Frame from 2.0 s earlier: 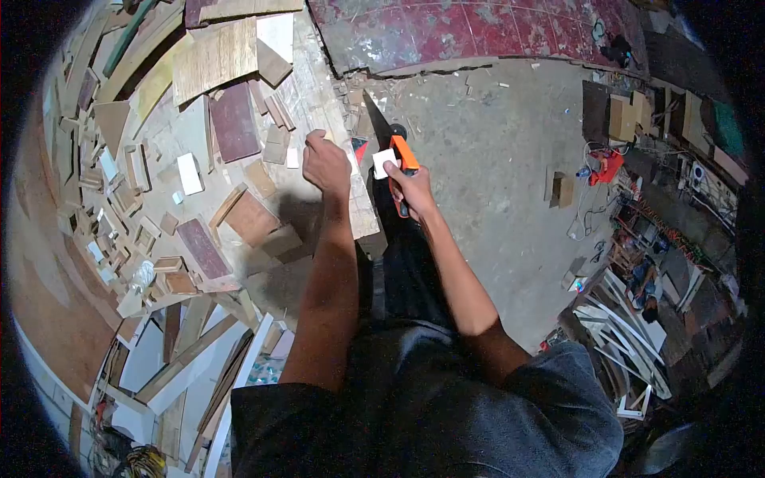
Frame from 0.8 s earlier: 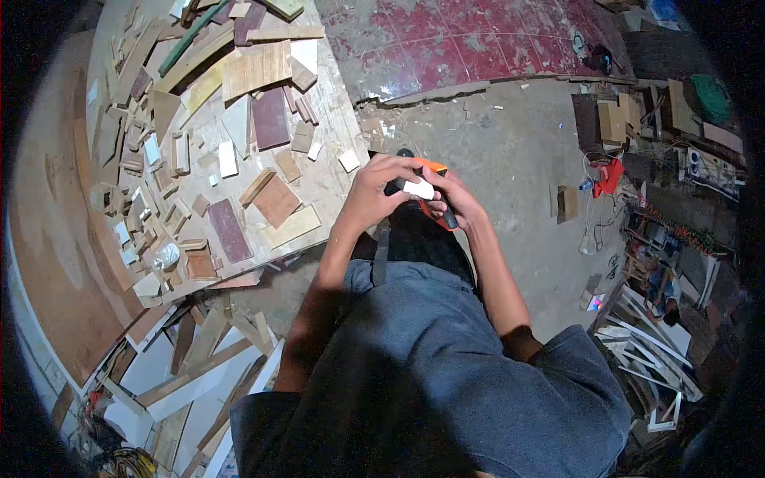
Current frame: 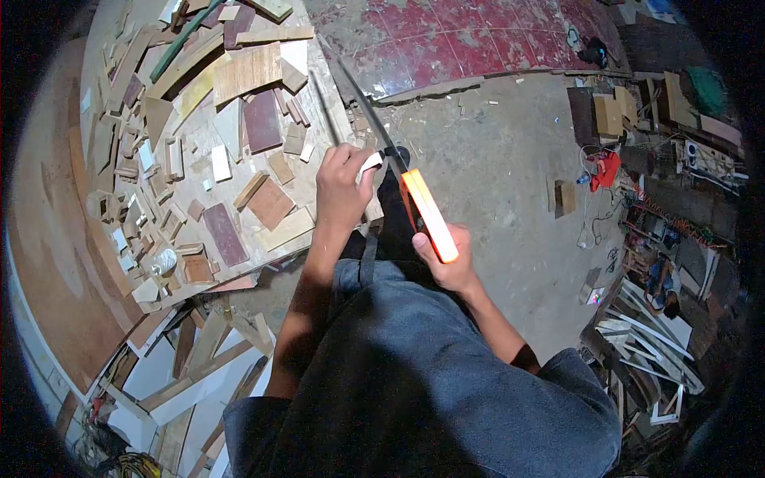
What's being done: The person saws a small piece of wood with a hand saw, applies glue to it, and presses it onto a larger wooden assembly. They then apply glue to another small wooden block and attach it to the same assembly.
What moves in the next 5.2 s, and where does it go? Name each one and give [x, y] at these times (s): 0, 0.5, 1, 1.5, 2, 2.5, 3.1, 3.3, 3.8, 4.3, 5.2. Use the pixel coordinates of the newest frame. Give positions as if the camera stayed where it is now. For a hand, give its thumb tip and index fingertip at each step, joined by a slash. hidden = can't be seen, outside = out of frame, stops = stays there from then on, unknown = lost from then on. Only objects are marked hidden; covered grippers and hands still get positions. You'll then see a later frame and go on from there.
hand saw with orange handle: [397, 165] [385, 160] [382, 155] [372, 153] [372, 148] [371, 149] [374, 151] [371, 152] [382, 169] [383, 150] [371, 146]
small white wood block: [369, 165] [364, 155] [362, 149] [356, 150] stops
left hand: [372, 168]/[371, 153] [363, 159]/[366, 148] [366, 152]/[365, 143] [357, 153]/[358, 145] stops
right hand: [411, 237]/[429, 248] [392, 209]/[404, 220] [391, 206]/[399, 219] [372, 200]/[380, 211] [373, 187]/[379, 201] [368, 189]/[376, 201] [374, 189]/[384, 203] [369, 191]/[378, 204] [385, 208]/[393, 219] [379, 194]/[396, 205] [367, 186]/[384, 196]

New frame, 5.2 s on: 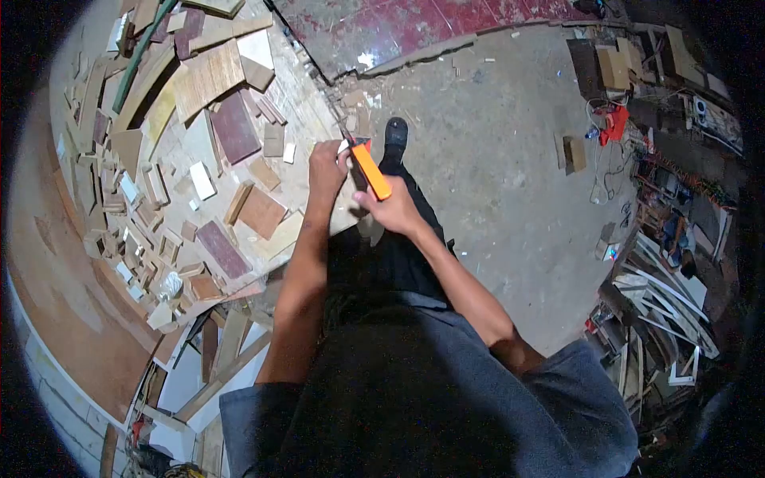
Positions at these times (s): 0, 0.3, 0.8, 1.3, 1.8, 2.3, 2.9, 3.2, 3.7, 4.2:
hand saw with orange handle: [355, 143] [355, 141] [361, 140] [360, 143] [358, 151] [384, 155] [366, 155] [372, 135] [423, 153] [379, 158]
small white wood block: [343, 147] [345, 148] [346, 148] [340, 145] [344, 151] [348, 150] [348, 152] [344, 152] [316, 182] [315, 207]
left hand: [347, 149]/[344, 142] [347, 153]/[344, 147] [348, 154]/[344, 147] [345, 150]/[340, 144] [346, 154]/[346, 147] [350, 155]/[346, 146] [350, 154]/[349, 146] [348, 154]/[344, 147] [316, 180]/[308, 169] [313, 193]/[320, 189]
right hand: [357, 191]/[378, 199] [356, 191]/[376, 197] [365, 190]/[383, 196] [360, 193]/[381, 200] [355, 201]/[373, 208] [383, 197]/[395, 202] [361, 205]/[380, 212] [372, 173]/[384, 177] [411, 183]/[419, 185] [387, 191]/[399, 186]

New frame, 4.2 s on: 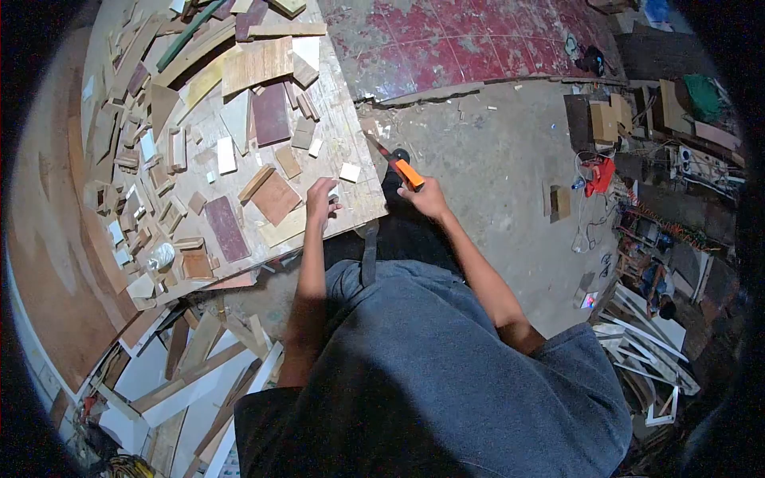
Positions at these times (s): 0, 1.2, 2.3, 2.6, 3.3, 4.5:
hand saw with orange handle: [397, 163] [423, 164] [407, 136] [408, 139] [406, 144] [418, 136]
small white wood block: [332, 196] [323, 181] stops
small white wood block: [349, 172] [353, 173] [396, 179] [399, 183] [398, 190] [397, 193]
left hand: [334, 183]/[339, 182] [353, 180]/[349, 160] [404, 179]/[401, 148] [404, 189]/[392, 155] [403, 192]/[394, 151] [401, 182]/[396, 156]
right hand: [399, 192]/[410, 190] [422, 193]/[434, 195] [408, 179]/[408, 172] [411, 175]/[412, 176] [413, 181]/[413, 182] [416, 195]/[417, 184]

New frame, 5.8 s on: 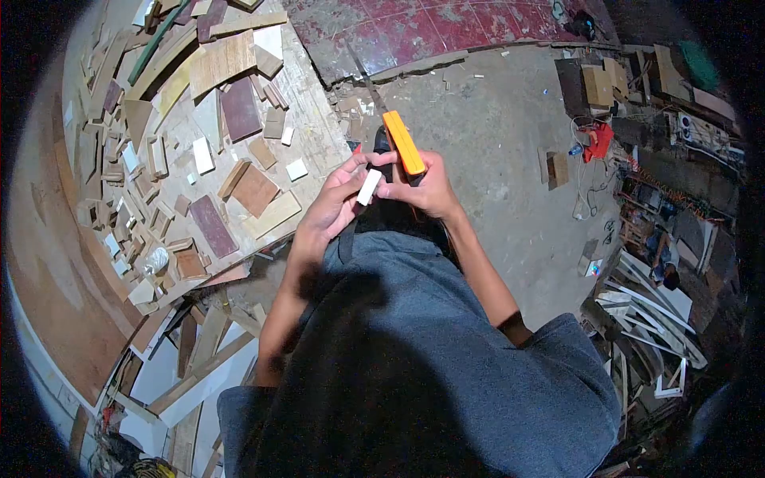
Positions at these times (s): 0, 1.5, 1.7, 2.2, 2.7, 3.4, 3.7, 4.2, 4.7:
hand saw with orange handle: [387, 116] [404, 140] [404, 138] [397, 136] [401, 131] [397, 131] [399, 128] stops
small white wood block: [369, 186] [356, 139] [358, 138] [359, 138] [365, 137] stops
left hand: [366, 171]/[378, 159] [361, 146]/[355, 133] [363, 148]/[355, 134] [365, 145]/[356, 134] [368, 143]/[360, 132] [366, 142]/[358, 130] [365, 138]/[359, 124] stops
right hand: [383, 188]/[381, 166] [437, 219]/[436, 232] [439, 224]/[435, 236] [423, 223]/[425, 236] [427, 226]/[428, 238] [420, 222]/[425, 234] [428, 223]/[430, 236] [428, 215]/[428, 229] [433, 220]/[430, 234]

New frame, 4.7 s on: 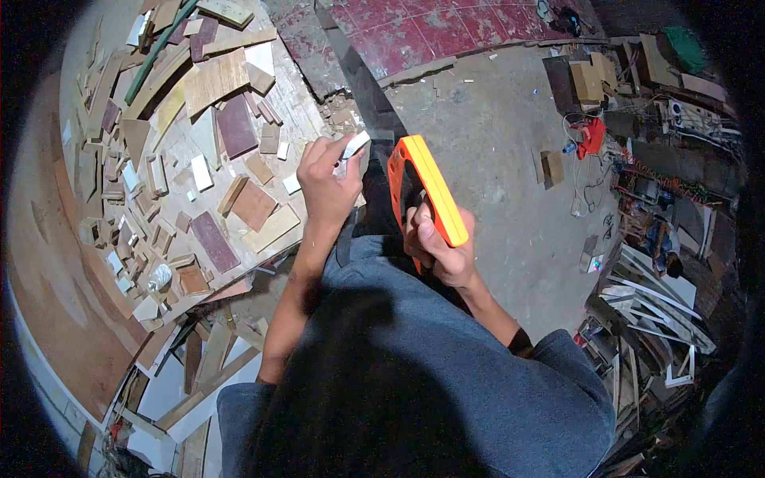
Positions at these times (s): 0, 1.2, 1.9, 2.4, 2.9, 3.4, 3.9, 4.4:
hand saw with orange handle: [387, 134] [391, 136] [406, 126] [370, 139] [348, 148] [348, 145] [340, 147] [345, 160]
small white wood block: [356, 145] [360, 150] [352, 174] [346, 170] [318, 145] [326, 149] [323, 156] [328, 169]
left hand: [356, 152]/[352, 136] [363, 159]/[357, 144] [355, 184]/[356, 167] [351, 177]/[343, 166] [322, 147]/[316, 145] [335, 158]/[325, 146] [328, 166]/[320, 152] [329, 178]/[326, 164]
right hand: [422, 222]/[421, 235] [420, 222]/[422, 238] [434, 181]/[428, 196] [406, 213]/[403, 227] [384, 222]/[391, 236] [369, 229]/[379, 238] [371, 224]/[383, 233] [384, 234]/[396, 243]

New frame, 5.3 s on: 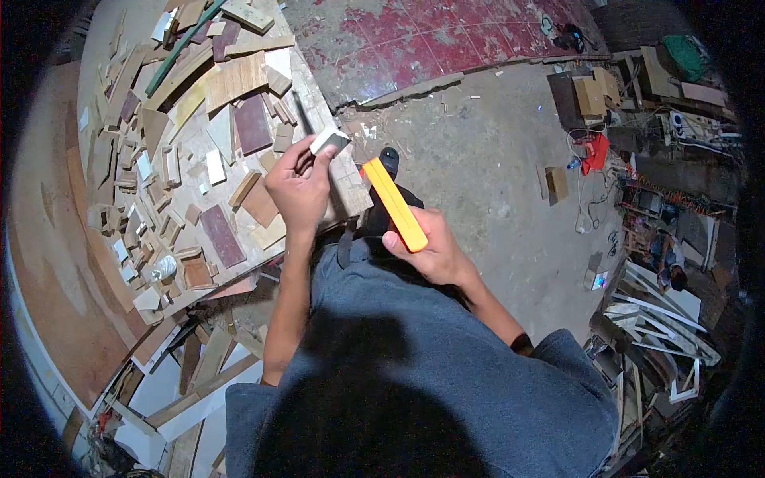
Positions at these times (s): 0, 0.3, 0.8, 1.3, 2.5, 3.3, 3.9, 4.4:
hand saw with orange handle: [368, 163] [379, 163] [330, 172] [264, 160] [263, 135] stops
small white wood block: [330, 142] [305, 181] [242, 269] [215, 315] [233, 313] [241, 291] [228, 325] [219, 317]
left hand: [329, 149]/[320, 137] [299, 185]/[296, 171] [235, 271]/[234, 261] [210, 317]/[211, 310] [229, 317]/[229, 311] [245, 295]/[240, 291] [230, 327]/[227, 324] [221, 322]/[219, 315]
right hand: [386, 237]/[398, 233] [384, 229]/[398, 224] [332, 242]/[343, 236] [287, 229]/[293, 223] [319, 164]/[312, 159] [280, 223]/[281, 198] [246, 224]/[255, 188] [233, 239]/[243, 213]

